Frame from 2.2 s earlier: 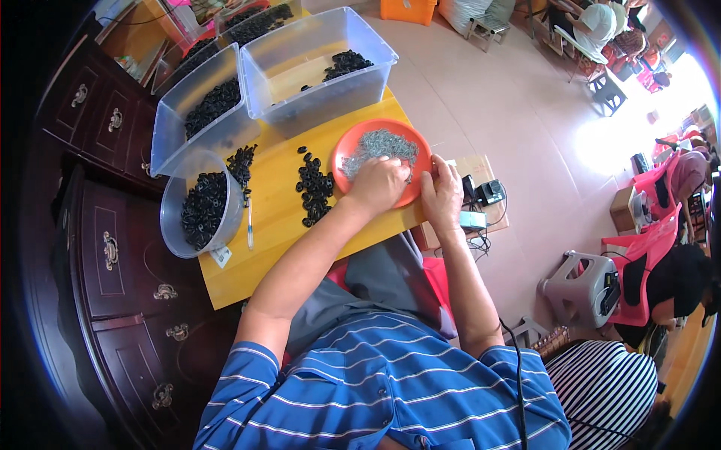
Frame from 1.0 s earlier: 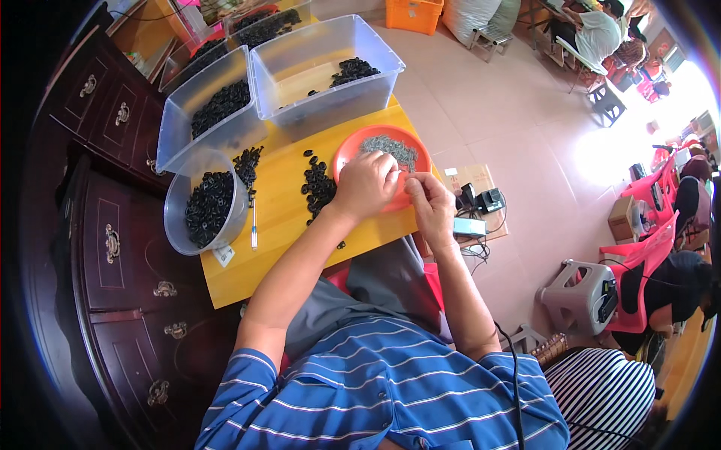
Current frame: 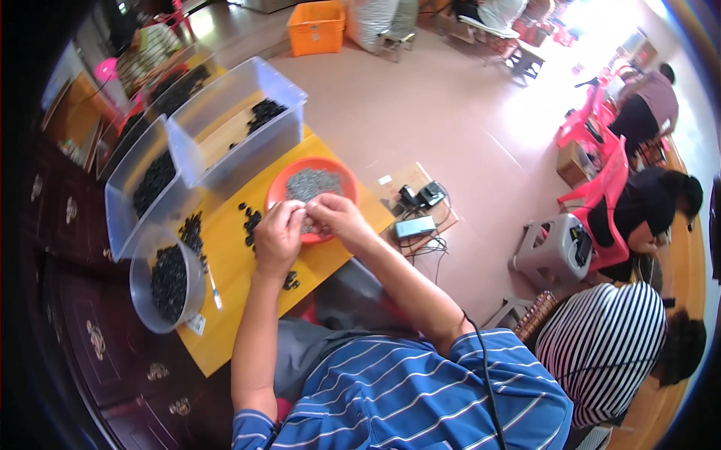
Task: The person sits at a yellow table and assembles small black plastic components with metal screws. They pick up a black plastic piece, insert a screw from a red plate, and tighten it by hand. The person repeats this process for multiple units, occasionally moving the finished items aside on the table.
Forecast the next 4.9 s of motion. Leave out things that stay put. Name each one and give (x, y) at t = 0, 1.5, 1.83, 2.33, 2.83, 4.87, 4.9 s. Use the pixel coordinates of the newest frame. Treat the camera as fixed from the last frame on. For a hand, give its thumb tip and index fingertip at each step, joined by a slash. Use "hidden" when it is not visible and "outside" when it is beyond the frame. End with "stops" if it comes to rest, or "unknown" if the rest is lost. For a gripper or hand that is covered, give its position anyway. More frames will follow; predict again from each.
left hand: (300, 210)/(300, 208) (292, 303)/(290, 301) (277, 303)/(275, 304) (280, 305)/(277, 304) (280, 303)/(278, 303) (285, 300)/(284, 300) (287, 300)/(285, 300)
right hand: (309, 203)/(308, 214) (301, 294)/(305, 297) (303, 281)/(306, 273) (300, 273)/(299, 267) stops

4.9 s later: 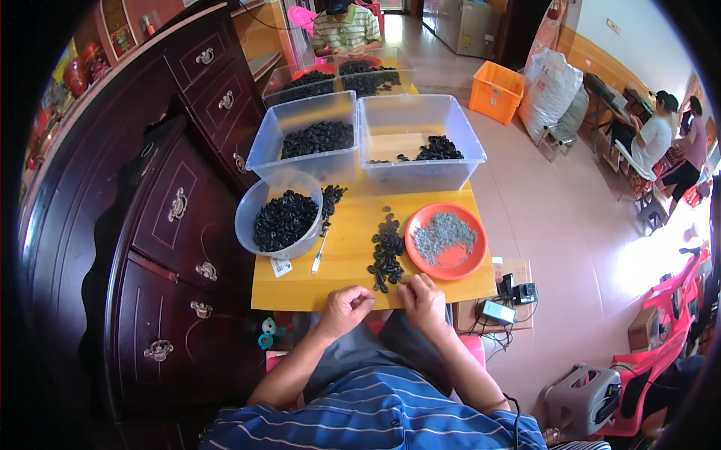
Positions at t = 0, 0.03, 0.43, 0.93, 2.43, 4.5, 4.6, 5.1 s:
black oval plastic piece: hidden hidden (395, 287) (391, 288) (387, 291) (406, 275) (405, 276) (411, 275)
left hand: (373, 301)/(371, 300) (375, 301)/(373, 301) (383, 288)/(382, 286) (381, 290)/(382, 286) (378, 291)/(379, 289) (282, 352)/(271, 361) (314, 287)/(308, 290) (372, 257)/(369, 254)
right hand: (403, 288)/(406, 284) (403, 287)/(406, 282) (396, 284)/(395, 282) (394, 292)/(393, 285) (391, 294)/(389, 287) (410, 279)/(409, 272) (409, 278)/(408, 270) (415, 277)/(415, 271)

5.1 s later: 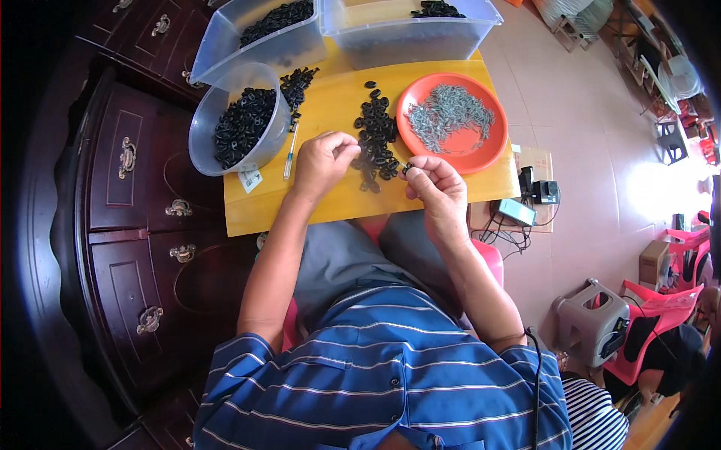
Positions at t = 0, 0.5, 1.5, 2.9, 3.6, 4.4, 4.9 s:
black oval plastic piece: (407, 169) (396, 166) (385, 164) (412, 165) (391, 175) (388, 184) (384, 188)
left hand: (356, 148)/(353, 145) (349, 143)/(353, 140) (368, 201)/(374, 189) (375, 188)/(379, 181) (371, 187)/(375, 171) (364, 181)/(364, 169) (369, 193)/(370, 172)
right hand: (412, 172)/(411, 163) (405, 170)/(404, 163) (388, 166)/(389, 159) (418, 168)/(417, 158) (400, 179)/(398, 170) (392, 185)/(391, 176) (388, 190)/(386, 180)

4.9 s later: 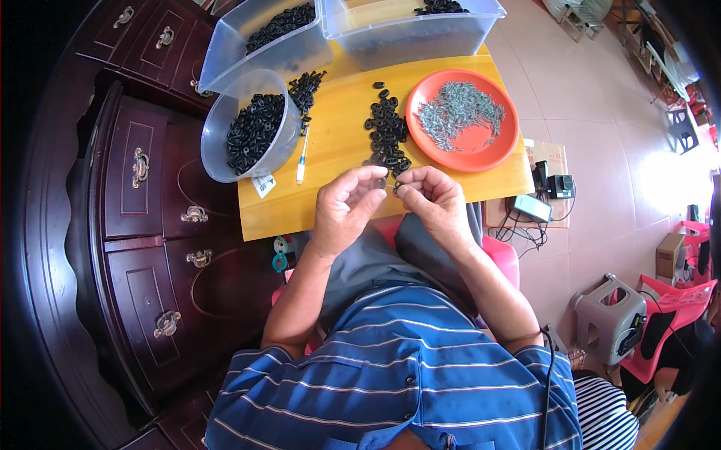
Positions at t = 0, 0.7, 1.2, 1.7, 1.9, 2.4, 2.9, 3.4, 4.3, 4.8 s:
left hand: (383, 194)/(383, 173) (376, 191)/(378, 171) (389, 195)/(388, 173) (392, 197)/(396, 177) (393, 200)/(399, 179) (400, 193)/(400, 168) (398, 193)/(402, 174) (390, 195)/(390, 177) (364, 161)/(365, 155) (370, 158)/(366, 158)
right hand: (401, 190)/(399, 180) (405, 186)/(404, 176) (403, 188)/(402, 180) (403, 189)/(400, 182) (401, 189)/(397, 185) (409, 180)/(402, 185) (411, 179)/(404, 186) (401, 185)/(395, 191) (391, 206)/(389, 195) (401, 201)/(396, 188)

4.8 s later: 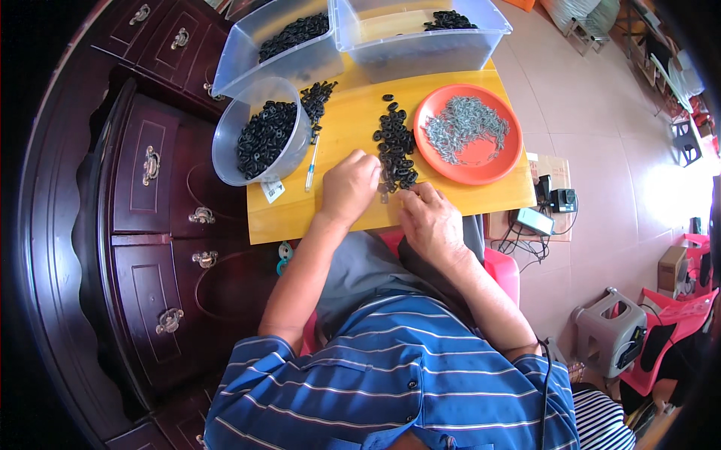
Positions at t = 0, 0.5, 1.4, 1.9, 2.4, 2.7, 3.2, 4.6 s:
black oval plastic piece: hidden hidden hidden (395, 207) (394, 204) (393, 206) (399, 200) (419, 180)
left hand: (377, 169)/(373, 168) (357, 187)/(355, 186) (368, 208)/(370, 202) (384, 213)/(384, 203) (381, 210)/(381, 197) (383, 210)/(383, 195) (387, 209)/(388, 190) (405, 222)/(407, 214)
right hand: (406, 212)/(402, 198) (396, 215)/(393, 203) (400, 211)/(403, 209) (400, 200)/(395, 207) (398, 207)/(391, 200) (397, 210)/(392, 201) (403, 203)/(399, 195) (425, 181)/(422, 175)

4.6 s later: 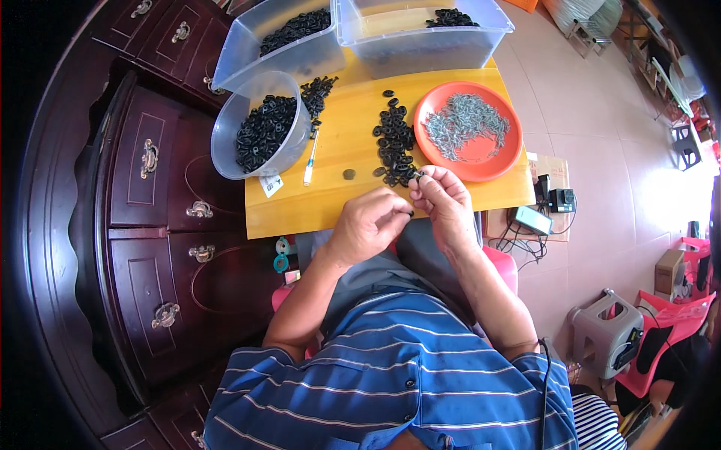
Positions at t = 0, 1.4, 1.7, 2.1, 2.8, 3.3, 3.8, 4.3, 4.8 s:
black oval plastic piece: (419, 175) (401, 190) (402, 190) (398, 192) (401, 188) (402, 192) (398, 197) (356, 186) hidden
black plastic cap: (410, 214) (387, 188) (388, 188) (393, 189) hidden hidden hidden hidden hidden
left hand: (404, 217)/(406, 210) (383, 195)/(384, 177) (385, 194)/(386, 177) (388, 195)/(393, 181) (402, 198)/(401, 168) (403, 198)/(404, 178) (398, 203)/(401, 186) (359, 193)/(356, 177) (390, 189)/(386, 175)
right hand: (424, 177)/(421, 171) (405, 195)/(402, 183) (406, 194)/(403, 183) (403, 197)/(400, 187) (412, 185)/(404, 188) (415, 187)/(409, 192) (409, 191)/(402, 197) (399, 197)/(399, 201) (397, 208)/(397, 209)

